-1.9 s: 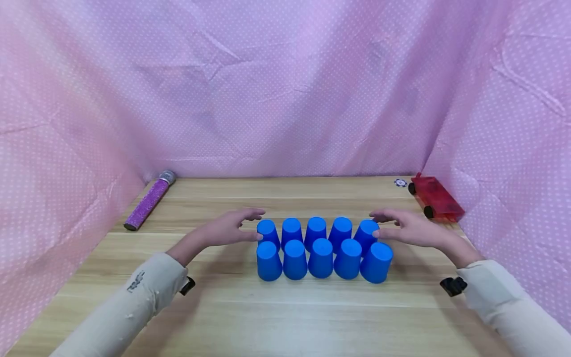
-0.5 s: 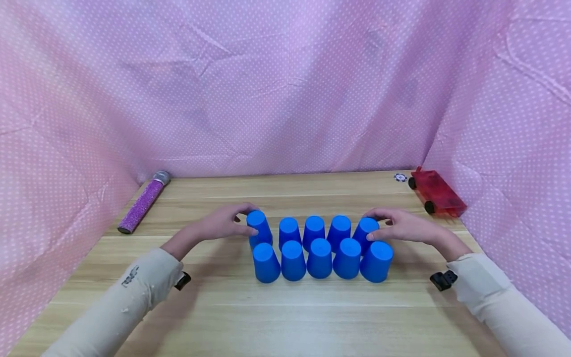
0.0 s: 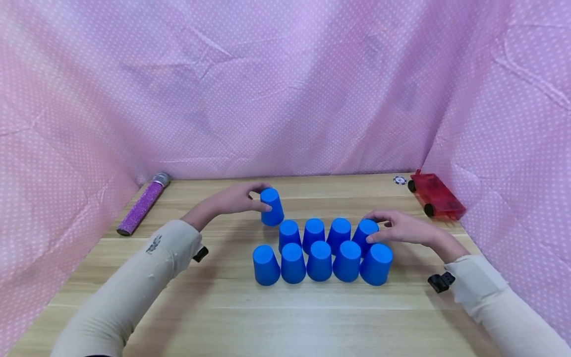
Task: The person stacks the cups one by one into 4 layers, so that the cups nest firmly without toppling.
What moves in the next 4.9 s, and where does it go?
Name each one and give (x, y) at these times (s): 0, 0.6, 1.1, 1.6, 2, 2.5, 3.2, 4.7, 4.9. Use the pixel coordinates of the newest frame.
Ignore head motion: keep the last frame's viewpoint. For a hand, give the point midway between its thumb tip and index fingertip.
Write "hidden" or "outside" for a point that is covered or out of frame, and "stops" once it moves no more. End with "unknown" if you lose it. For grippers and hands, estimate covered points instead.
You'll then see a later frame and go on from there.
blue plastic cup: (272, 207) (301, 200) (308, 200) (311, 203) stops
blue plastic cup: (365, 235) (365, 235) (365, 235) (365, 235) (365, 235) (365, 235) (365, 235) (361, 213) (356, 207)
left hand: (269, 201) (300, 194) (307, 193) (311, 196) (314, 198) (314, 197) (315, 198) (284, 210) (279, 220)

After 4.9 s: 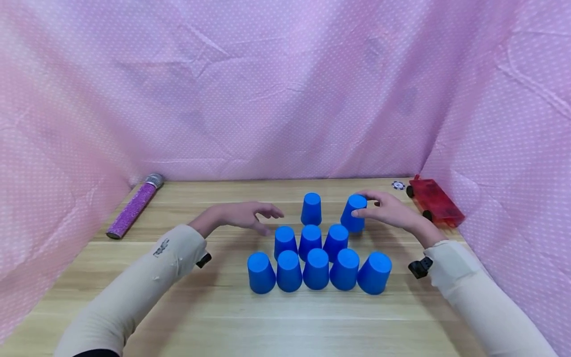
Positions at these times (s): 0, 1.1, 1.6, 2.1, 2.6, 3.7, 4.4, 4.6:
blue plastic cup: (354, 213) (342, 209) (337, 209) stops
left hand: (275, 226) (285, 242) stops
right hand: (353, 204) (340, 200) (335, 200) (333, 199) (332, 200) (333, 200) (344, 224) (339, 231)

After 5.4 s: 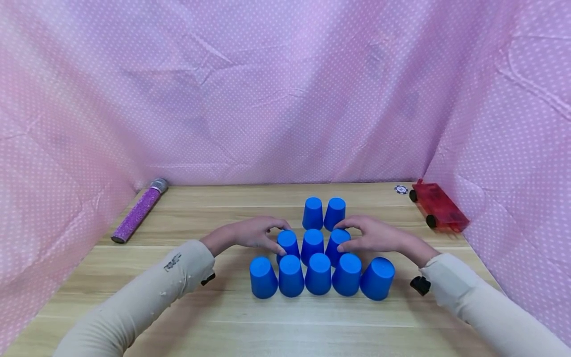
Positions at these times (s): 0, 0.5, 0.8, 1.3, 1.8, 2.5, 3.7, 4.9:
blue plastic cup: (288, 245) (287, 243) (286, 229) (286, 216) (288, 215) (291, 215) (292, 215) (292, 208)
left hand: (288, 247) (287, 244) (285, 225) (286, 210) (289, 208) (292, 209) (292, 209) (297, 235)

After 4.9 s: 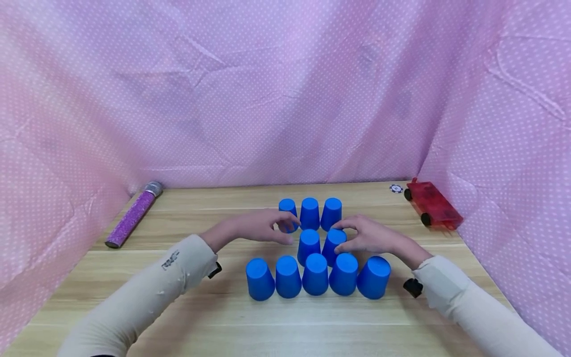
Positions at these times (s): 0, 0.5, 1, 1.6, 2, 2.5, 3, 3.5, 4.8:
blue plastic cup: (335, 245) (335, 245) (335, 245) (334, 245) (334, 245) (337, 240) (352, 229) (357, 222) (354, 219)
left hand: (294, 235) (309, 243) stops

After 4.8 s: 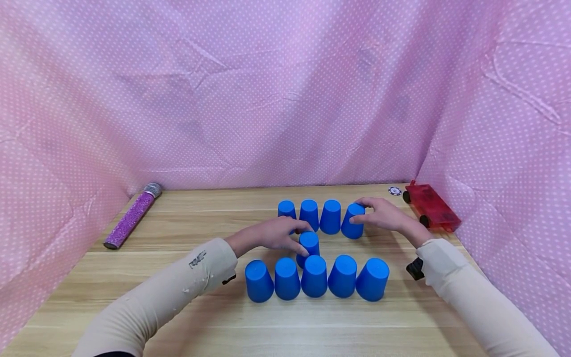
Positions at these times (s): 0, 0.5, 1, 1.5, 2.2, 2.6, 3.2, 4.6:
blue plastic cup: (309, 247) (309, 247) (309, 247) (309, 247) (309, 247) (309, 247) (308, 247) (299, 204)
left hand: (309, 247) (309, 247) (309, 247) (310, 247) (309, 247) (310, 247) (309, 248) (298, 197)

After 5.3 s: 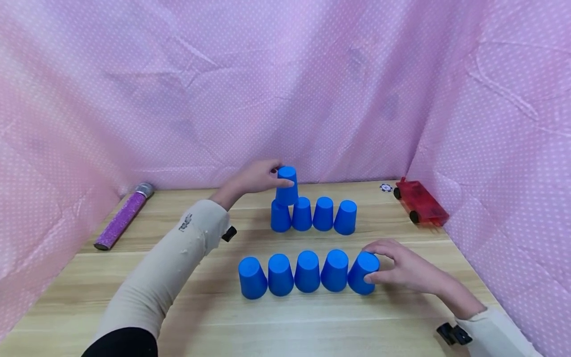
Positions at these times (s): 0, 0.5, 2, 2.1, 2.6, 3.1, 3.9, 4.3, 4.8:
left hand: (287, 180) (288, 182) (290, 181) (288, 180) (260, 191) (244, 243) (251, 271) stops

